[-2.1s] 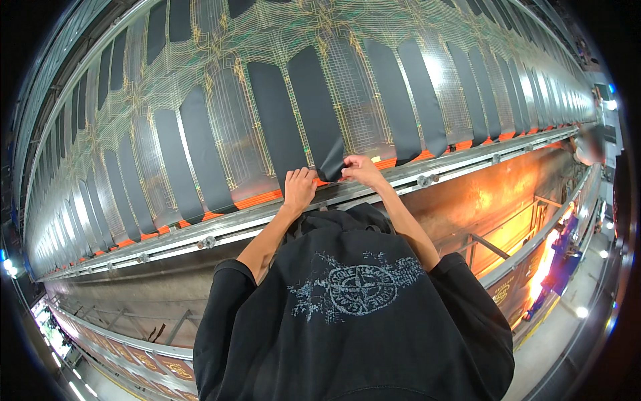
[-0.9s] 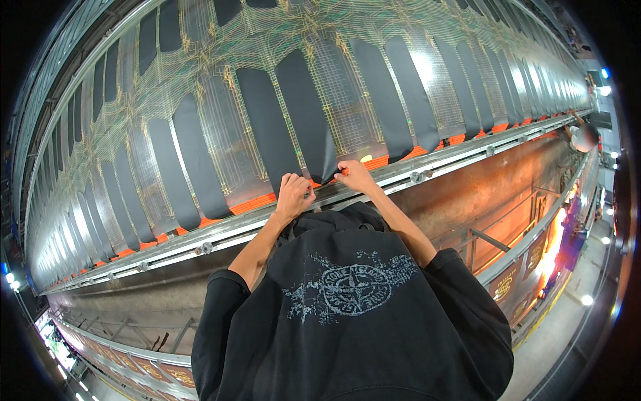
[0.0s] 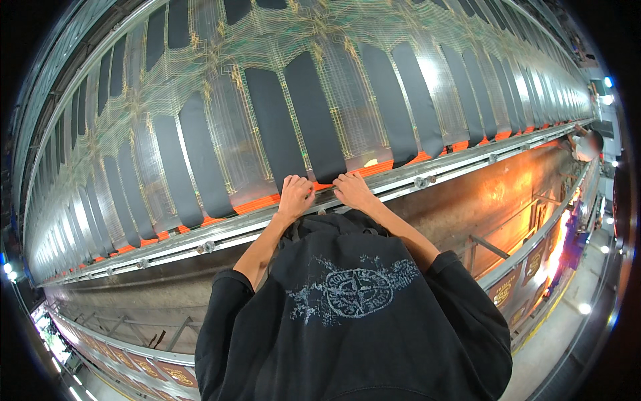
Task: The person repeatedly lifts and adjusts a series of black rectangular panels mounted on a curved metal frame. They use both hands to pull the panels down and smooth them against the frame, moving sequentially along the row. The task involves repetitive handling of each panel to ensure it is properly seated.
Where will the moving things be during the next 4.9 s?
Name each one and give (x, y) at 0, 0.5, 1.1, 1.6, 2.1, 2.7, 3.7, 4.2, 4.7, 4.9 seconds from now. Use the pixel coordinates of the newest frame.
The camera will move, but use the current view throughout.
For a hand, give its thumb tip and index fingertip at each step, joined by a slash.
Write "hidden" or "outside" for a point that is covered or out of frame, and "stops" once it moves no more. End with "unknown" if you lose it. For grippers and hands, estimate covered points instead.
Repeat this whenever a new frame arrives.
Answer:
left hand: (313, 193)/(311, 188) (294, 191)/(297, 173) (319, 181)/(316, 180) (365, 163)/(371, 165) (352, 169)/(351, 169) (349, 167)/(350, 169) (359, 166)/(361, 167) (365, 169)/(369, 173) (365, 167)/(367, 169) (359, 169)/(359, 167)
right hand: (337, 190)/(336, 182) (337, 191)/(339, 188) (387, 190)/(387, 187) (443, 150)/(442, 148) (434, 146)/(433, 148) (433, 148)/(432, 150) (439, 145)/(437, 148) (444, 155)/(441, 159) (455, 152)/(448, 155) (455, 146)/(448, 148)

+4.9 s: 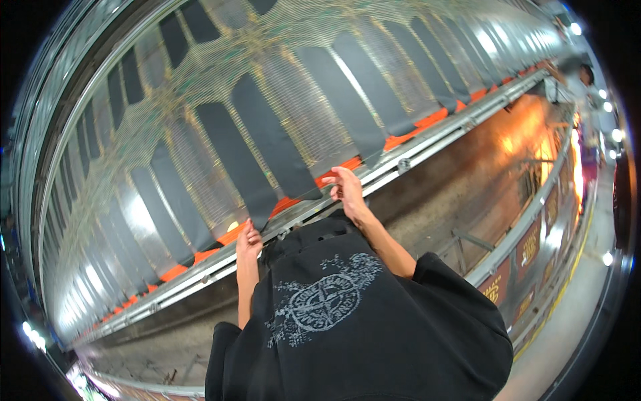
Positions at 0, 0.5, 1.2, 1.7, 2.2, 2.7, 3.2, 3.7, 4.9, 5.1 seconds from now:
black rectangular panel: (235, 162) (235, 162) (235, 162) (236, 162) (237, 159) (243, 146) stops
left hand: (247, 222)/(249, 218) (254, 220)/(252, 218) (255, 214)/(255, 221) (250, 211)/(256, 219) (251, 215)/(261, 218) (258, 219)/(251, 214) (266, 210)/(267, 188) (310, 186)/(305, 169) (390, 132)/(381, 117) (425, 112)/(418, 99)
right hand: (341, 168)/(333, 172) (367, 163)/(358, 167) (373, 163)/(367, 166) (336, 170)/(332, 179) (337, 177)/(334, 185) (327, 184)/(327, 184) (310, 208)/(315, 194) (358, 204)/(357, 199) (411, 149)/(408, 144) (449, 120)/(444, 121)

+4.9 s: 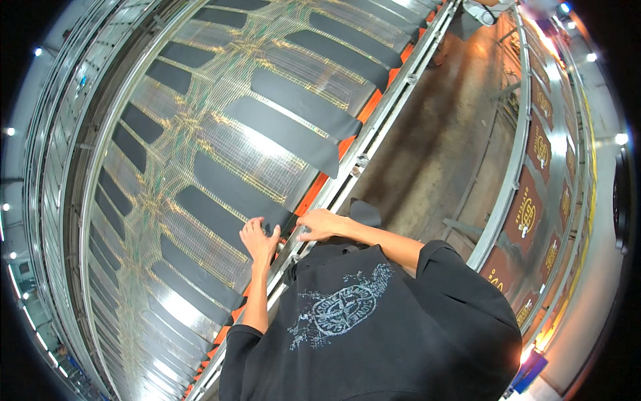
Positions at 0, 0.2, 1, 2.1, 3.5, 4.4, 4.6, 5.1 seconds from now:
left hand: (279, 226)/(265, 217) (304, 185)/(291, 174) (327, 160)/(306, 148) (330, 169)/(307, 147) (349, 132)/(335, 126) (394, 262)/(400, 261) (404, 268)/(409, 267) (367, 329)/(368, 322)
right hand: (302, 236)/(305, 224) (332, 178)/(333, 175) (367, 131)/(366, 130) (363, 139)/(361, 135) (397, 73)/(400, 75) (365, 198)/(365, 189) (352, 232)/(349, 226) (337, 227)/(342, 217)

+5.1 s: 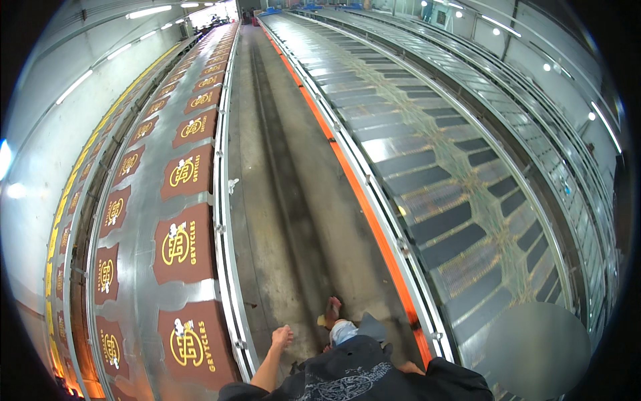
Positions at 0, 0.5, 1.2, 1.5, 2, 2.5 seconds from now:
left hand: (288, 325)/(292, 330) (270, 281)/(270, 289) (254, 195)/(252, 201) (255, 155)/(256, 160) (257, 125)/(257, 131) (244, 106)/(244, 109)
right hand: (395, 359)/(397, 365) (326, 224)/(330, 228) (332, 185)/(336, 192) (338, 177)/(336, 183) (281, 69)/(282, 77) (296, 54)/(300, 56)

